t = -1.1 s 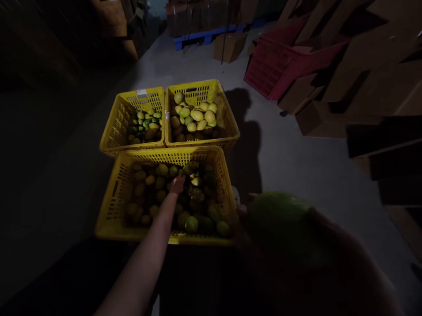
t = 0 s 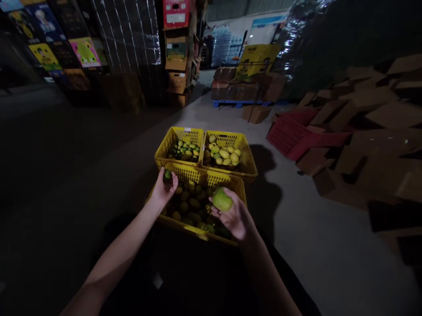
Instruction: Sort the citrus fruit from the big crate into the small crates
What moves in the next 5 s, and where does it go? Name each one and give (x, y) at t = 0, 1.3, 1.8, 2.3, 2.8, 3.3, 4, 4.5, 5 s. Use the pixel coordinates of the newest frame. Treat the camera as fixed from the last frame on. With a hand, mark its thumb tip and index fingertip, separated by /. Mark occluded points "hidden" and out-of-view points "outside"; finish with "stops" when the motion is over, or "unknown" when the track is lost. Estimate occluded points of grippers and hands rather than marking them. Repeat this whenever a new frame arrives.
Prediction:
large yellow-green citrus fruit: (222, 199) (211, 188) (208, 192) (205, 193) (215, 187) (207, 198) (209, 196) (214, 197) (214, 195)
small dark green citrus fruit: (167, 176) (189, 182) (186, 189) (187, 192) (186, 184) (184, 186) (186, 189) (186, 192) (191, 195)
left hand: (165, 169)/(171, 172) (192, 190)/(192, 176) (196, 198)/(194, 178) (196, 201)/(196, 180) (185, 180)/(191, 183) (181, 179)/(191, 185) (185, 181)/(194, 189) (184, 178)/(196, 193) (187, 178)/(200, 195)
right hand: (222, 189)/(220, 194) (203, 196)/(214, 182) (201, 197)/(207, 185) (202, 198)/(203, 187) (206, 193)/(220, 180) (212, 184)/(200, 194) (215, 186)/(203, 193) (222, 182)/(202, 192) (225, 182)/(204, 195)

